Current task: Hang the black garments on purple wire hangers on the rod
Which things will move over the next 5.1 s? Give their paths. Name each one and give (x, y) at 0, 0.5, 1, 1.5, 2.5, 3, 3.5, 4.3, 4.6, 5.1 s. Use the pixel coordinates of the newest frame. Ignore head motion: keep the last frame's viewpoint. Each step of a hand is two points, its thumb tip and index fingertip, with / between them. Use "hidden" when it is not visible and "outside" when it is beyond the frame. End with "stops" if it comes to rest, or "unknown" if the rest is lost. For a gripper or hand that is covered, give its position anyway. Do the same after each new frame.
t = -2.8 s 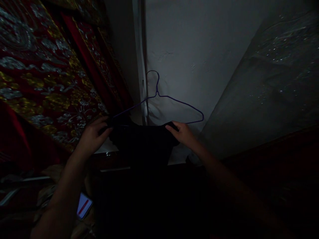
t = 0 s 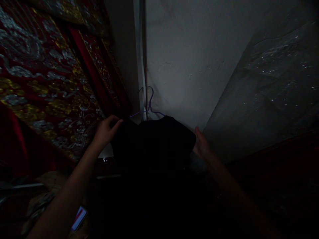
black dress: (152, 176) (168, 174) (130, 196) (126, 182) (145, 179) (144, 181) (147, 178) stops
purple wire hanger: (151, 118) (167, 108) (119, 154) (107, 121) (146, 117) stops
left hand: (123, 120)/(121, 121) (145, 108)/(148, 106) (125, 158)/(127, 157) (105, 107)/(102, 118) (147, 110)/(143, 118) (143, 116)/(143, 117) (142, 178)/(142, 170) (146, 174)/(148, 175) (145, 174)/(148, 171) (145, 175)/(148, 171)
right hand: (186, 128)/(176, 131) (211, 136)/(198, 140) (146, 180)/(146, 181) (164, 177)/(160, 183) (145, 150)/(148, 158) (145, 156)/(148, 162) (145, 170)/(147, 181) (150, 167)/(152, 177) (147, 170)/(149, 174) (147, 172)/(148, 176)

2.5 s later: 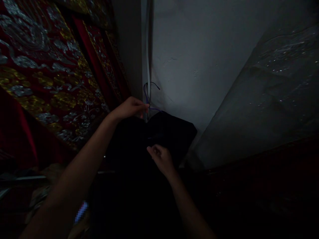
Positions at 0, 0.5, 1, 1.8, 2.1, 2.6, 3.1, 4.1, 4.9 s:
black dress: (147, 176) (146, 178) (149, 176) (149, 176) (148, 175) (148, 176) (153, 183) (144, 174) (154, 205)
left hand: (151, 108)/(147, 115) (147, 113)/(146, 115) (143, 175)/(143, 167) (148, 171)/(150, 172) (147, 171)/(150, 168) (146, 172)/(149, 168) (150, 164)/(152, 163) (93, 129)/(97, 131) (152, 159)/(154, 160)
right hand: (148, 147)/(150, 155) (147, 154)/(149, 160) (147, 167)/(148, 179) (152, 165)/(153, 175) (149, 167)/(151, 171) (149, 169)/(150, 174) (155, 137)/(156, 141) (149, 153)/(151, 158) (150, 167)/(150, 158)

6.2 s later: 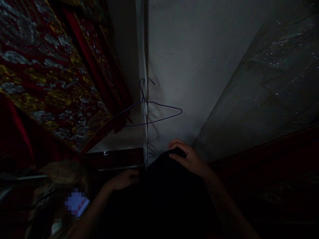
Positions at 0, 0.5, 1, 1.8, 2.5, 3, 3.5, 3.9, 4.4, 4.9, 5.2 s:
black dress: (164, 196) (142, 190) (144, 178) (152, 180) (155, 177) (154, 174) (151, 174) (153, 174) (153, 184) (158, 167) (149, 171)
purple wire hanger: (146, 110) (146, 110) (146, 110) (145, 115) (145, 114) (144, 114) (146, 112) (131, 111) (146, 141) (162, 105) (147, 111)
left hand: (141, 180)/(142, 181) (120, 159)/(120, 158) (111, 139)/(115, 139) (116, 118)/(125, 113) (117, 115)/(125, 114) (123, 116)/(129, 113) (116, 117)/(113, 115) (123, 109)/(125, 106) (148, 129)/(153, 128) (109, 137)/(126, 136) (130, 152)/(123, 147)
right hand: (170, 154)/(170, 152) (156, 136)/(155, 133) (161, 123)/(166, 128) (185, 130)/(185, 122) (188, 125)/(185, 125) unknown

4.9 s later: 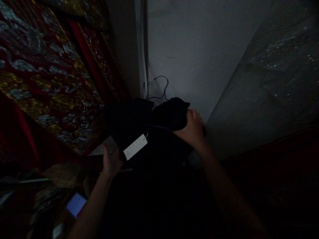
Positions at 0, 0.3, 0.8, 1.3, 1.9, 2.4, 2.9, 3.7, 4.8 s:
black dress: (159, 169) (150, 174) (144, 175) (144, 175) (145, 171) (147, 170) (149, 174) (152, 173) (152, 173)
purple wire hanger: (162, 108) (147, 114) stops
left hand: (111, 140)/(127, 139) (131, 154)/(124, 150) (137, 164)/(136, 161) (135, 167)/(131, 162) (144, 182)/(128, 175) (158, 175)/(147, 167) (151, 173)/(144, 170) (153, 175)/(153, 173) (153, 124)/(153, 125)
right hand: (170, 128)/(180, 111) (163, 136)/(167, 114) (145, 170)/(148, 158) (140, 147)/(136, 152) (145, 176)/(148, 154) (155, 170)/(154, 161) (154, 170)/(153, 173) (155, 174)/(156, 178) (154, 124)/(159, 131)

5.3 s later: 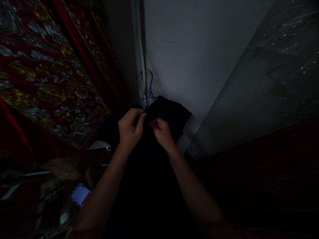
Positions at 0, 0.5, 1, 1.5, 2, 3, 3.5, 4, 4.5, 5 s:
black dress: (149, 166) (144, 172) (151, 185) (153, 185) (150, 175) (159, 172) (165, 166) (162, 164) (168, 162) (137, 179)
purple wire hanger: (149, 106) (149, 106) (149, 106) (149, 106) (149, 106) (153, 106) (147, 106) (150, 105) (157, 99) (127, 130)
left hand: (142, 112)/(143, 113) (112, 146)/(115, 147) (146, 147)/(149, 141) (150, 162)/(151, 147) (140, 163)/(141, 160) (123, 113)/(130, 110) (121, 107)/(124, 109) (126, 109)/(127, 107) (144, 105)/(147, 104) (133, 124)/(144, 124)
right hand: (148, 123)/(151, 127) (151, 148)/(153, 152) (150, 150)/(148, 153) (153, 145)/(152, 149) (158, 114)/(154, 113) (189, 125)/(191, 111) unknown

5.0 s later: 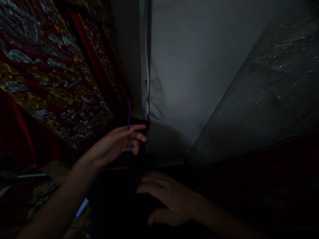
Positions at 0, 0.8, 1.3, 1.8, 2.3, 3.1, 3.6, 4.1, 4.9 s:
black dress: (137, 186) (141, 165) (150, 168) (147, 172) (148, 173) (147, 174) (143, 169) (145, 174) (148, 193)
purple wire hanger: (130, 136) (136, 104) (145, 112) stops
left hand: (136, 130)/(146, 130) (121, 126)/(122, 118) (147, 159)/(145, 160) (148, 169)/(137, 153) (148, 171)/(142, 159) (141, 135)/(141, 124) (106, 119)/(108, 119) (124, 150)/(125, 152) (142, 159)/(146, 156)
right hand: (149, 216)/(136, 188) (179, 101)/(178, 110) (187, 116)/(186, 119) (147, 167)/(150, 170) (151, 168)/(151, 175) (150, 126)/(148, 133) (149, 146)/(147, 152) (155, 154)/(153, 160) (149, 155)/(150, 159)

